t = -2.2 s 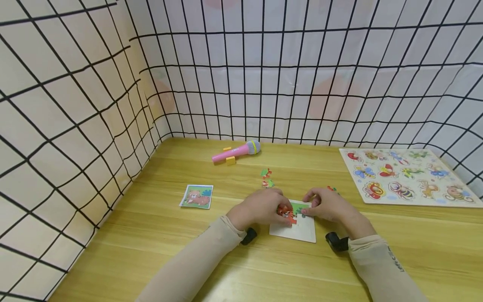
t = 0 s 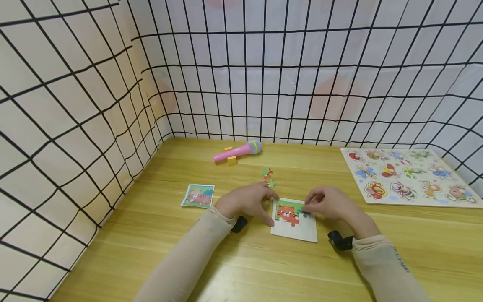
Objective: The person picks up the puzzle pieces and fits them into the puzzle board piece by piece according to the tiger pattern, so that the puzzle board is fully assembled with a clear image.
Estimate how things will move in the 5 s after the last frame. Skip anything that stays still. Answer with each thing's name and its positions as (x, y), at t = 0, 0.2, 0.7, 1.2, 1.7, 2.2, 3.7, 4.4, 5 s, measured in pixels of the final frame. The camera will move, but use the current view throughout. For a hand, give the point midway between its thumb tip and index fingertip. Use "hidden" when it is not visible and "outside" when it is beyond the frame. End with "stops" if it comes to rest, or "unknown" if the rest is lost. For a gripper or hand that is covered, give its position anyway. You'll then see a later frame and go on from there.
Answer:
orange tiger back puzzle piece: (334, 190) (334, 190) (334, 190) (334, 190) (334, 192) (335, 192) (310, 207) (306, 216) (306, 216)
right hand: (308, 206) (316, 199) (333, 195) (335, 193) (331, 193) (334, 192) (312, 209) (306, 216) (304, 214)

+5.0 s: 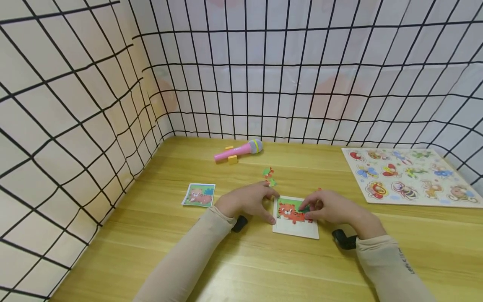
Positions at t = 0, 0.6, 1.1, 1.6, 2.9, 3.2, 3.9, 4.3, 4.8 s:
orange and green hind leg corner piece: (320, 190) (320, 190) (320, 190) (320, 190) (324, 195) (325, 195) (325, 201) (325, 204) (310, 216)
right hand: (304, 214) (305, 216) (316, 201) (325, 195) (325, 198) (326, 197) (328, 203) (327, 205) (316, 218)

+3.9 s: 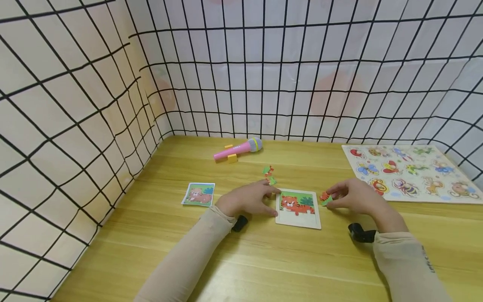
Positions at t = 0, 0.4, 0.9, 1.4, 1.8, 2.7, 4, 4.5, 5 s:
orange and green hind leg corner piece: (325, 199) (325, 202) (311, 215) (309, 217) stops
green and orange front paw corner piece: (272, 180) (272, 180) (272, 180) (272, 180) (272, 180) (272, 180) (267, 192) (270, 188) (282, 210)
left hand: (283, 203) (282, 203) (282, 203) (282, 203) (283, 203) (280, 197) (268, 194) (273, 190) (286, 205)
right hand: (328, 201) (327, 203) (317, 216) (314, 218) (313, 215) stops

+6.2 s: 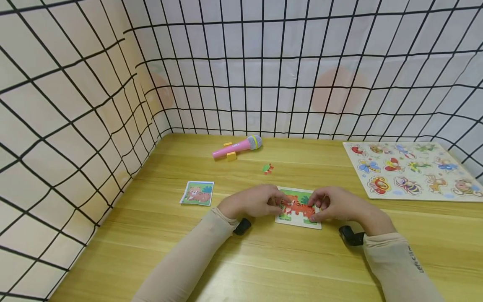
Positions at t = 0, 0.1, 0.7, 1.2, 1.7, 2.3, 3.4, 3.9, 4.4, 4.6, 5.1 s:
green and orange edge puzzle piece: (268, 168) (268, 168) (268, 168) (268, 168) (268, 168) (267, 168) (265, 175) (264, 180) (267, 182) (275, 185) (290, 204)
left hand: (290, 207) (290, 209) (288, 212) (288, 211) (287, 210) (270, 171) (271, 175) (268, 181) (271, 183) (278, 186) (293, 206)

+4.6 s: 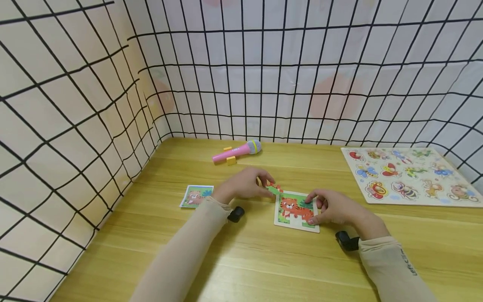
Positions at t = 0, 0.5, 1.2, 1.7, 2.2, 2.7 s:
green and orange edge puzzle piece: (275, 189) (289, 207) (294, 216) (297, 220) (299, 220) hidden
left hand: (277, 190) (292, 209) (296, 220) stops

